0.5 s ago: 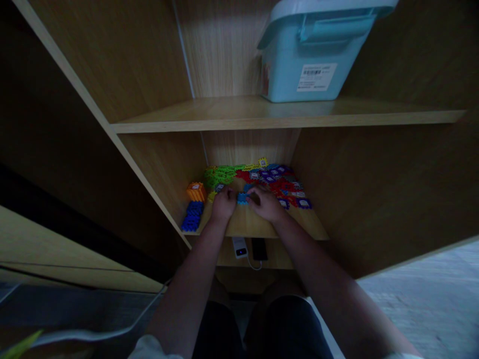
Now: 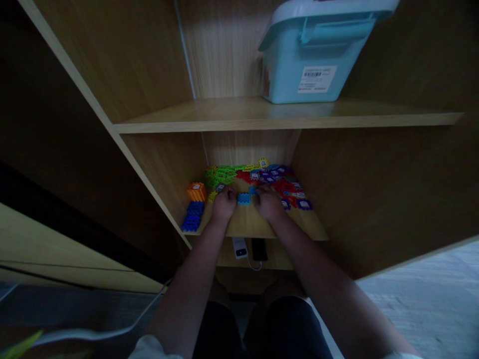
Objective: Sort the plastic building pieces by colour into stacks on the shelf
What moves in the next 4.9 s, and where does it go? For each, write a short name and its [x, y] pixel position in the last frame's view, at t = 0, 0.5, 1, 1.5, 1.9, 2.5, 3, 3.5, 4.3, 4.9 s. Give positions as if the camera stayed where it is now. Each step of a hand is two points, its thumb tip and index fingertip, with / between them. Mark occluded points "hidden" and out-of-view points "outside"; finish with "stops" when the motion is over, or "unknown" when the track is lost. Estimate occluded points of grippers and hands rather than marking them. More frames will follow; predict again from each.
light blue plastic piece: [251, 189] [253, 191] [255, 189] [244, 189] [243, 192] [243, 196] stops
right hand: [256, 197]/[253, 193] [256, 196]/[256, 194] [257, 193]/[257, 193] [246, 198]/[244, 197] [246, 199]/[248, 195] [248, 202]/[249, 195] [248, 203]/[249, 196] [247, 203]/[248, 196] [254, 195]/[255, 188] [275, 186]/[279, 172]

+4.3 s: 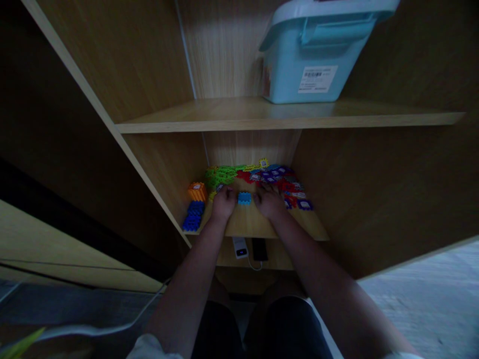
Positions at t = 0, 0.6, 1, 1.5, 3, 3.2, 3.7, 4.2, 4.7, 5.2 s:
light blue plastic piece: hidden hidden hidden hidden hidden [272, 166] [251, 176] [242, 188] [243, 191] [244, 195]
right hand: [255, 195]/[256, 188] [275, 186]/[280, 172] [259, 195]/[257, 186] [266, 182]/[265, 180] unknown

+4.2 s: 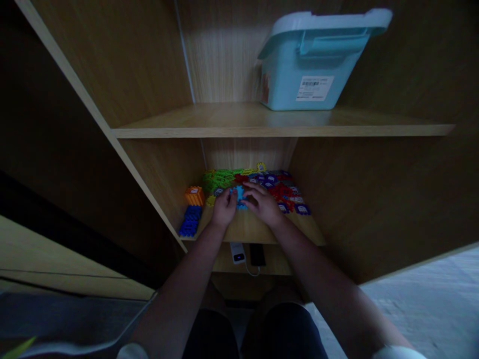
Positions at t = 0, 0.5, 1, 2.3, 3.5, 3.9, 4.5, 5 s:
left hand: [234, 191]/[236, 198] [231, 190]/[236, 197] [224, 189]/[232, 196] [227, 190]/[233, 200] stops
right hand: [242, 202]/[242, 198] [243, 203]/[247, 202] [245, 204]/[249, 202] [246, 207]/[247, 202] [246, 180]/[245, 174] [248, 179]/[247, 175] [247, 171]/[248, 171] [257, 169]/[253, 165]

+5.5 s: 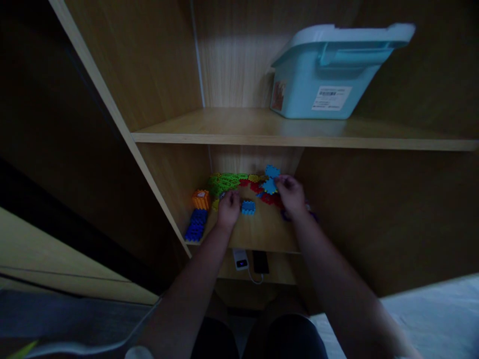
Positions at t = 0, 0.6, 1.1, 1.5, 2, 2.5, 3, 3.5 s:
light blue plastic piece: [272, 173] [244, 198] [243, 202] [249, 191] [245, 193] [247, 198] [250, 203] [248, 203]
light blue plastic piece: [269, 186] [235, 198] [234, 199] stops
yellow plastic piece: hidden [249, 192] [247, 193] [247, 194] [267, 194] [283, 194] stops
left hand: [236, 192]/[239, 199] [242, 194]/[244, 192] [242, 195]/[242, 194] [246, 196]/[243, 193] [240, 192]/[238, 191] [243, 194]/[242, 192] [232, 189]/[234, 192] [231, 190]/[234, 193]
right hand: [276, 180]/[275, 180] [252, 206]/[245, 201] [250, 208]/[243, 207] [253, 205]/[247, 204] [271, 193]/[266, 188] [252, 205]/[249, 200] [254, 208]/[256, 203] [252, 210]/[254, 204]

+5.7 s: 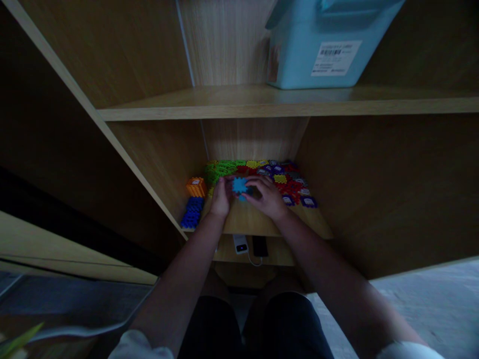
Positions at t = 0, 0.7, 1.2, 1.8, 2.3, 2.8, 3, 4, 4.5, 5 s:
stack of light blue pieces: [242, 197] [242, 197] [245, 195] [245, 194] [246, 194] [238, 200] [231, 203] stops
yellow plastic piece: hidden hidden hidden hidden [213, 193] [213, 193] [213, 193] [235, 184] stops
dark plastic piece with white sticker: hidden hidden hidden hidden [221, 185] [221, 185] [221, 185] [233, 175] stops
right hand: [245, 194]/[245, 187] [249, 196]/[251, 189] [249, 196]/[250, 189] [248, 199]/[250, 187] [249, 202]/[250, 186] [242, 209]/[240, 192] [239, 209]/[236, 194] [248, 187]/[241, 180] [234, 216]/[232, 191] [236, 217]/[235, 192]

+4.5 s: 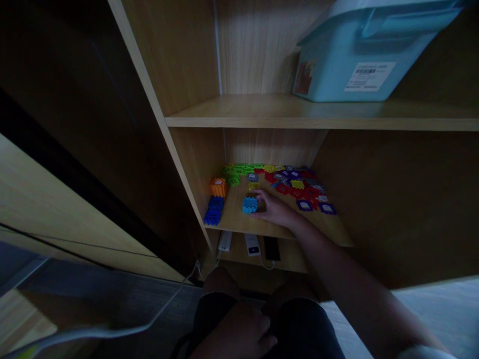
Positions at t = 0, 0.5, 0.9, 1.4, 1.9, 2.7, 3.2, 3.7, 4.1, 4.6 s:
left hand: [275, 347]/[263, 338] [274, 347]/[262, 338] [274, 348]/[263, 340] [274, 350]/[264, 338] [271, 334]/[262, 329] [246, 232]/[246, 224] [249, 219]/[244, 213] stops
right hand: [252, 216]/[251, 192] [254, 217]/[254, 194] [257, 214]/[256, 194] [256, 213]/[255, 194] [263, 210]/[258, 199] [261, 214]/[255, 216] [260, 215]/[254, 216] [260, 215]/[253, 216] [263, 209]/[260, 212] [251, 219]/[255, 193]

